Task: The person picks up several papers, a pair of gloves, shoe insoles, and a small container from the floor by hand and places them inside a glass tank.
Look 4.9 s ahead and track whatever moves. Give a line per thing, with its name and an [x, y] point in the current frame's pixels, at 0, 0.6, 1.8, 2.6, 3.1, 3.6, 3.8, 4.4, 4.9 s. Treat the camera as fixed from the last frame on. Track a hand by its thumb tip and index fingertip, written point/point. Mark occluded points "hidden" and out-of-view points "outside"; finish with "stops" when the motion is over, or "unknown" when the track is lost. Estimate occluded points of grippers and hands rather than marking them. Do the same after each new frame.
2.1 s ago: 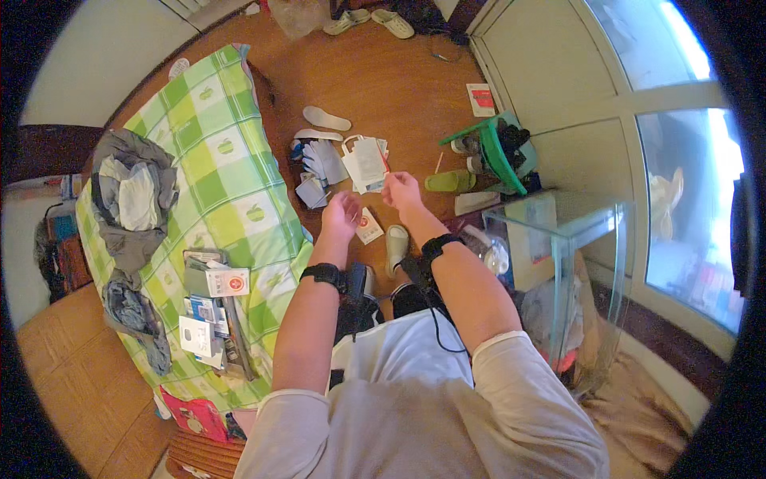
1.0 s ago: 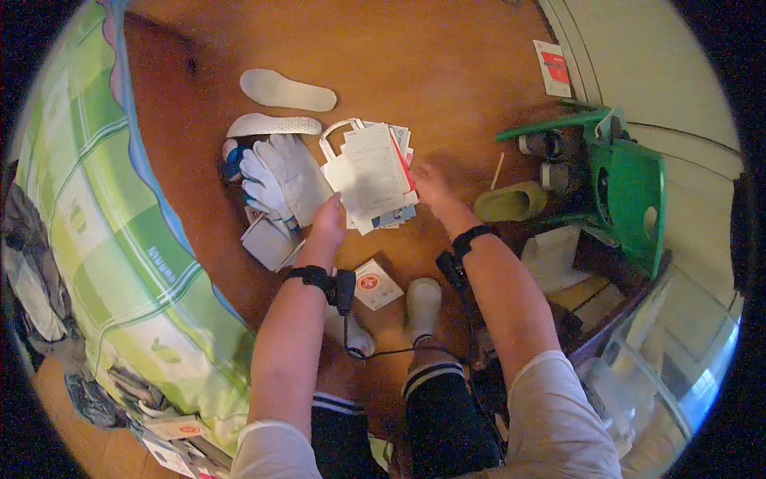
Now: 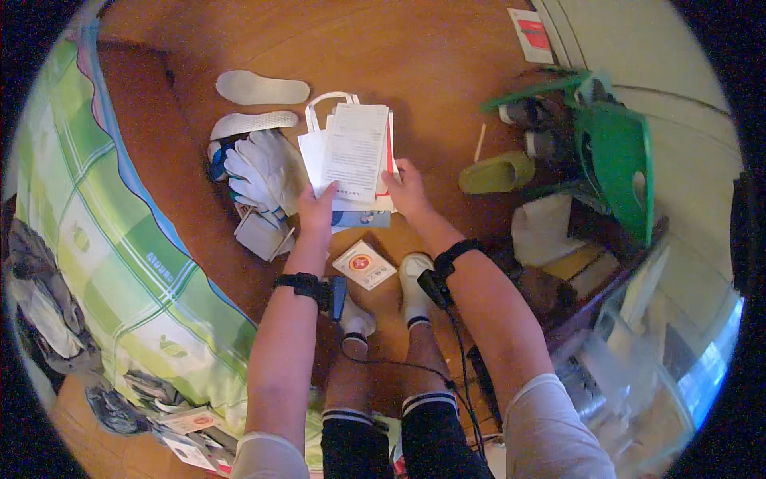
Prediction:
stack of papers with white handled bag: [353, 158] [450, 177] hidden [665, 417] [662, 421] [676, 405] [681, 384] [659, 385] [657, 338]
left hand: [335, 182]/[329, 176] [408, 250]/[388, 208] unknown
right hand: [383, 171]/[389, 165] [521, 237]/[522, 219] unknown

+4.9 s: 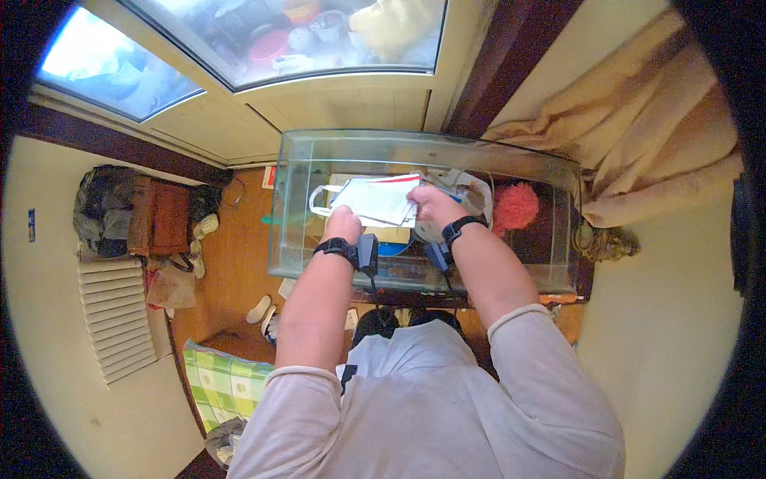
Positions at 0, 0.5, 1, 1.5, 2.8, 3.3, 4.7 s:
stack of papers with white handled bag: [373, 200] [359, 199] [348, 202] [370, 201] stops
left hand: [353, 222]/[351, 225] [352, 219]/[345, 217] [354, 224]/[345, 217] [355, 198]/[354, 204] [259, 332]/[262, 331] [256, 370]/[259, 369] [301, 309]/[305, 309]
right hand: [403, 195]/[396, 192] [387, 193]/[384, 190] [380, 205]/[384, 200] [380, 191]/[381, 192] [268, 320]/[269, 320] [258, 357]/[261, 355] [302, 289]/[306, 285]

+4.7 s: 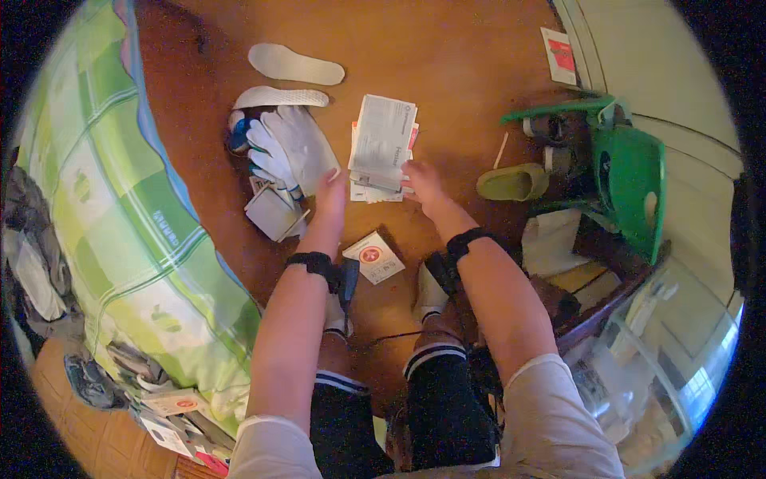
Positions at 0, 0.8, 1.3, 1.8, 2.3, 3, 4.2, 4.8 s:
stack of white and orange-edged leaflets: [381, 162] [378, 163] [396, 157] [458, 183] hidden hidden [670, 427] [663, 402]
grey printed paper sheet: [383, 141] [382, 140] [426, 110] [434, 103] [443, 96] stops
left hand: [344, 172]/[339, 172] [373, 169]/[363, 169] [386, 177]/[378, 167] [453, 274]/[436, 230] unknown
right hand: [402, 165]/[405, 163] [393, 166]/[396, 171] [427, 178]/[431, 175] [520, 263]/[521, 241] unknown

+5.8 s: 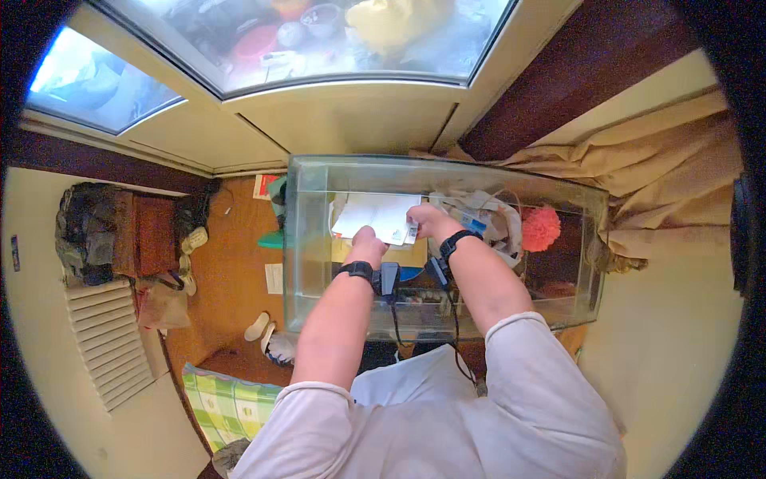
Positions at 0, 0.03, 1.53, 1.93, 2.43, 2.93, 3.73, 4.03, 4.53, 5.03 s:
stack of white and orange-edged leaflets: [376, 217] [381, 215] [391, 224] stops
left hand: [376, 221]/[380, 220] [380, 220]/[384, 219] [388, 214]/[394, 205] [346, 305]/[350, 291] [294, 374]/[291, 368] [274, 381]/[273, 376] [269, 321]/[271, 320] [277, 307]/[281, 303] [277, 278]/[277, 274] [290, 286]/[290, 285]
right hand: [406, 212]/[403, 214] [410, 211]/[406, 212] [434, 203]/[431, 204] [382, 287]/[380, 283] [303, 350]/[303, 348] [275, 363]/[277, 361] [270, 297]/[274, 295] [281, 279]/[285, 275] [288, 268]/[295, 265] [295, 272]/[298, 269]

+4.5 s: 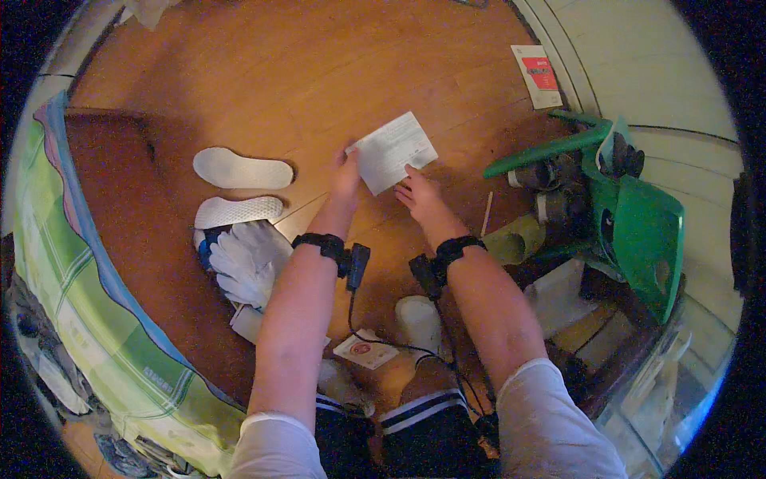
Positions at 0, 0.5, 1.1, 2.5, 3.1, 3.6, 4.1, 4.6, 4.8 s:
grey printed paper sheet: [393, 152] [372, 161] [357, 221] [378, 331] [381, 331] [441, 389] hidden hidden hidden
white booklet with red round emblem: [365, 350] [365, 350] [365, 350] [365, 350] [377, 364] [424, 430] hidden hidden hidden
left hand: [354, 146]/[355, 138] [351, 179]/[345, 174] [333, 240]/[333, 230] [356, 349]/[347, 341] [356, 348]/[366, 342] [388, 415]/[416, 397] unknown
right hand: [403, 162]/[405, 169] [387, 175]/[393, 176] [375, 236]/[379, 226] [398, 336]/[399, 325] [398, 341]/[399, 333] [458, 398]/[461, 387] outside unknown

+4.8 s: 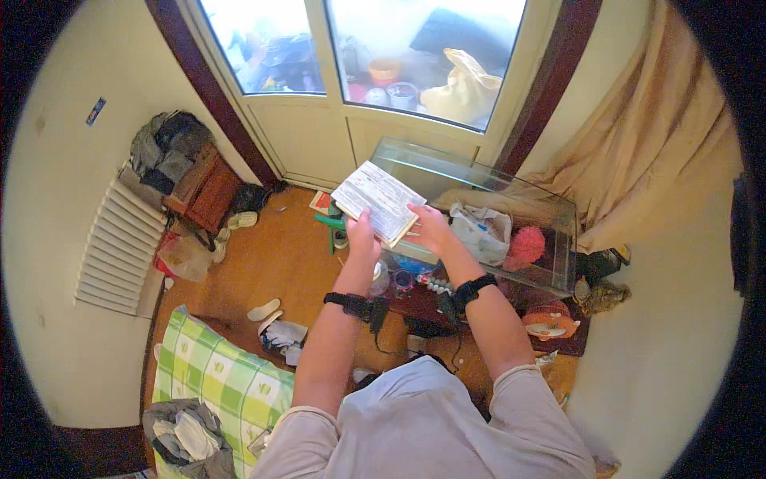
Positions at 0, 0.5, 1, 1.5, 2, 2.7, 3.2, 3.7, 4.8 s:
grey printed paper sheet: [378, 201] [418, 198] [415, 192] [414, 203] [410, 210] [404, 204] [404, 204] hidden hidden
white booklet with red round emblem: [377, 212] [416, 207] [413, 200] hidden hidden hidden hidden hidden hidden
left hand: [369, 206]/[366, 198] [397, 193]/[389, 196] [392, 201]/[393, 195] [395, 205]/[401, 205] [391, 203]/[392, 212] [403, 205]/[404, 212] [421, 187]/[426, 190] [362, 193]/[364, 192] [278, 346]/[281, 346]
right hand: [410, 204]/[408, 202] [442, 193]/[438, 195] [433, 191]/[429, 192] [430, 206]/[426, 207] [417, 221]/[418, 220] [424, 203]/[424, 209] [431, 183]/[432, 185] [371, 191]/[370, 191] [279, 321]/[282, 318]

